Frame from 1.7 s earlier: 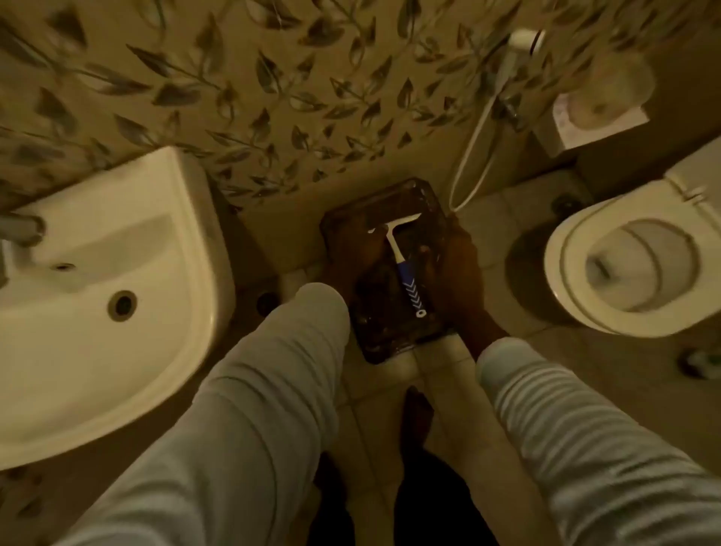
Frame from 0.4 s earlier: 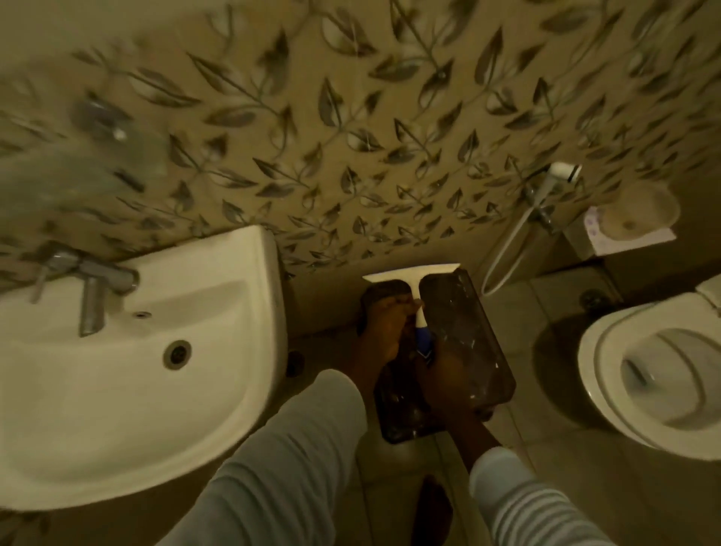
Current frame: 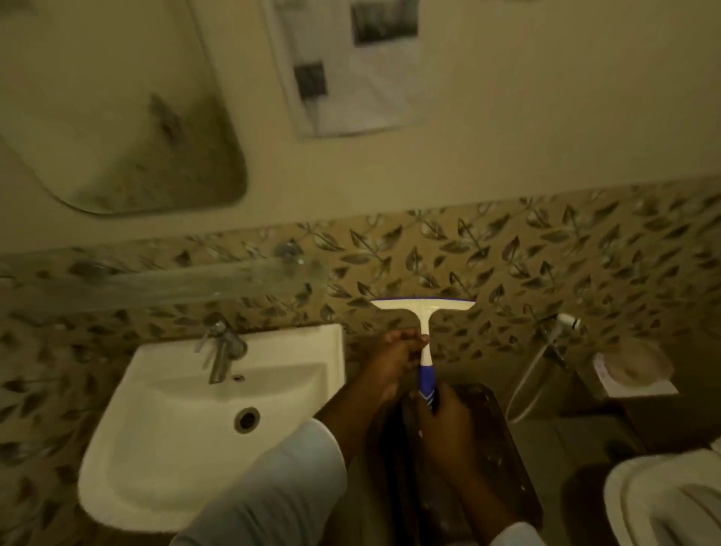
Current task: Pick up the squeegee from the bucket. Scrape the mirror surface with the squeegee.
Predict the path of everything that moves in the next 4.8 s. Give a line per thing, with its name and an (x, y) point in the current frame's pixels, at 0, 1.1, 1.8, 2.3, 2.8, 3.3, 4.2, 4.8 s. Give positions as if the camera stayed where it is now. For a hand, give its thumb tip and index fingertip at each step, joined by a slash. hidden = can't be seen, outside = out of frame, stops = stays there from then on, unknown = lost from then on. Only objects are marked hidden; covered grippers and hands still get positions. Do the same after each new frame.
white and blue squeegee: (426, 350) (22, 171) outside outside outside outside outside outside
left hand: (427, 344)/(425, 337) (37, 164)/(63, 157) outside outside outside outside outside outside
right hand: (417, 394)/(423, 387) (95, 260)/(105, 256) (62, 153)/(78, 147) (16, 57)/(23, 32) outside outside outside outside

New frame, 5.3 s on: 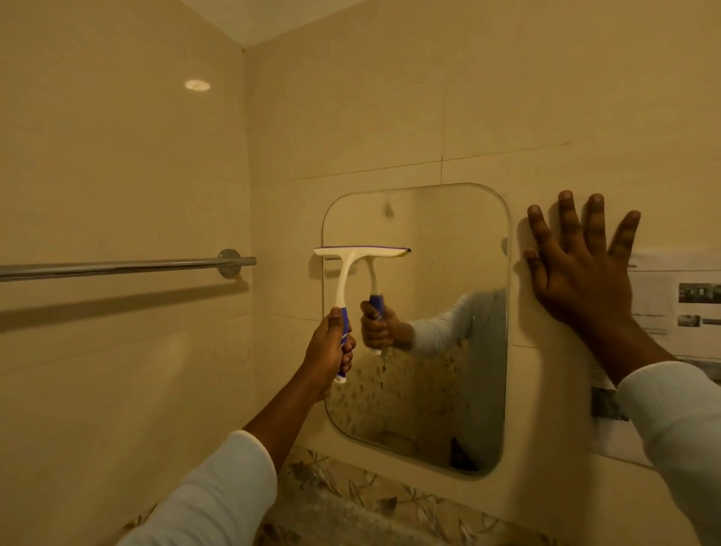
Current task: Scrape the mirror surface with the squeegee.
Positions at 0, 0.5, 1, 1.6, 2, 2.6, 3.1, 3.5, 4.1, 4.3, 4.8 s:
white and blue squeegee: (340, 297) (339, 367) (340, 407) (337, 446) (337, 467) (322, 500) (353, 273) (381, 229) (389, 252) (388, 268) (389, 307)
left hand: (338, 310)/(349, 330) (337, 383)/(346, 400) (333, 428)/(344, 442) (329, 468)/(342, 496) (329, 488)/(339, 521) (313, 518)/outside (351, 284)/(367, 311) (378, 237)/(392, 262) (385, 263)/(400, 282) (389, 277)/(401, 296) (389, 319)/(401, 335)

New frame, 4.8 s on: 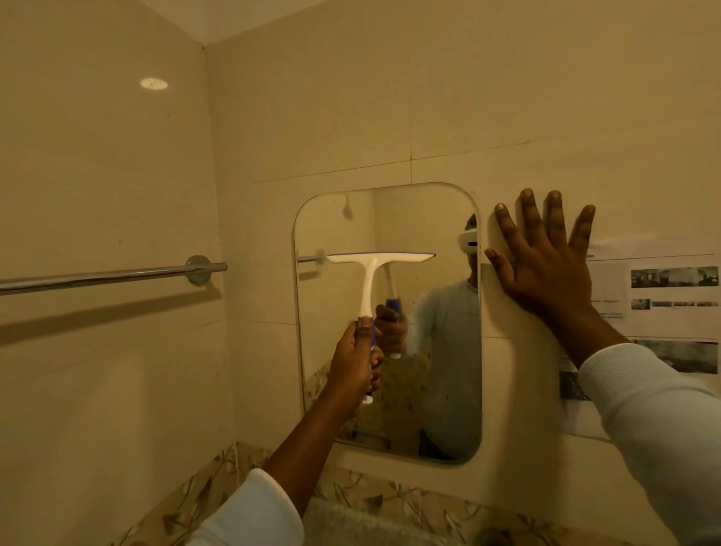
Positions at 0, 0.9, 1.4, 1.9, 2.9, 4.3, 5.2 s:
white and blue squeegee: (366, 306) (364, 374) (365, 410) (364, 446) (376, 473) (406, 277) (410, 389)
left hand: (367, 318)/(380, 334) (365, 389)/(374, 412) (365, 430)/(375, 441) (361, 465)/(373, 483) (381, 499)/(394, 514) (407, 290)/(418, 307) (414, 409)/(422, 420)

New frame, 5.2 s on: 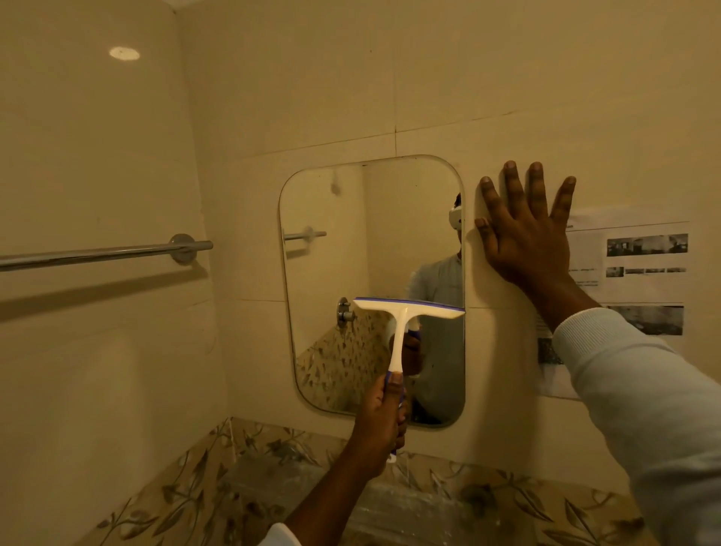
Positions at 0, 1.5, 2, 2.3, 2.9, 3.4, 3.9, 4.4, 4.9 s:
white and blue squeegee: (397, 359) (394, 443) (395, 477) (390, 405) (284, 216) (293, 221) (287, 265) (288, 334) (294, 398)
left hand: (400, 377)/(408, 387) (396, 461)/(406, 478) (393, 490)/(402, 518) (391, 420)/(401, 442) (283, 221)/(303, 254) (291, 226)/(309, 262) (286, 270)/(305, 305) (286, 341)/(301, 375) (291, 403)/(303, 440)
right hand: (482, 219)/(495, 175) (471, 225)/(491, 174) (470, 225)/(490, 174) (470, 226)/(490, 174) stops

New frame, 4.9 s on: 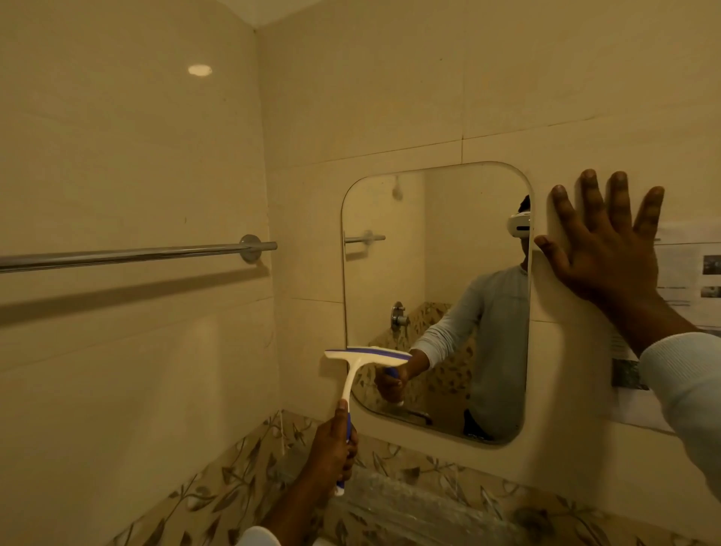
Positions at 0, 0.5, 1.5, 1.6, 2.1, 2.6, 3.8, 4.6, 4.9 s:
white and blue squeegee: (346, 397) (344, 435) (377, 207) (379, 215) (382, 272) (384, 339) (382, 452) (402, 310) (430, 206)
left hand: (344, 402)/(354, 440) (340, 438)/(348, 481) (375, 204)/(389, 246) (380, 213)/(392, 254) (383, 273)/(395, 313) (385, 342)/(394, 382) (380, 455)/(383, 502) (403, 315)/(416, 353) (427, 201)/(442, 246)

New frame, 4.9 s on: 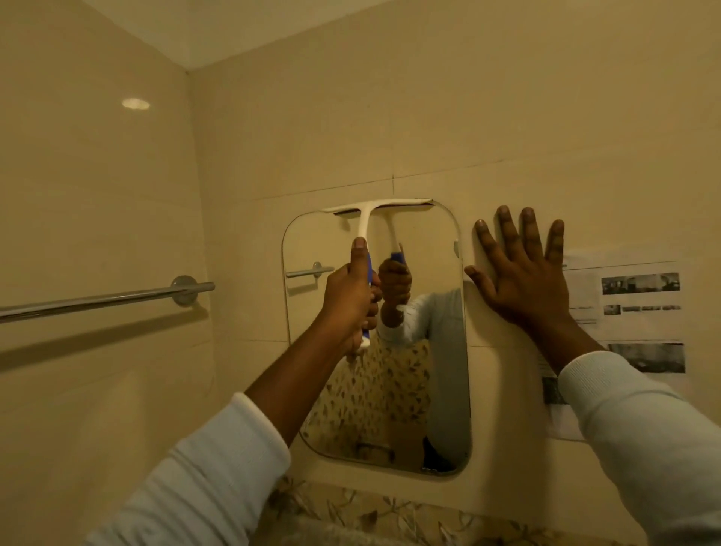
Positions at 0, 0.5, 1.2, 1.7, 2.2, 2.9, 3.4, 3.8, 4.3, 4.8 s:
white and blue squeegee: (363, 243) (365, 280) (371, 348) (375, 410) (376, 449) (381, 517) (373, 324) (399, 254) (398, 304) (403, 386)
left hand: (359, 239)/(378, 281) (365, 277)/(382, 319) (371, 351)/(386, 392) (373, 414)/(386, 459) (376, 453)/(388, 501) (377, 519)/outside (372, 326)/(395, 365) (400, 252)/(416, 293) (399, 306)/(414, 346) (405, 395)/(416, 432)

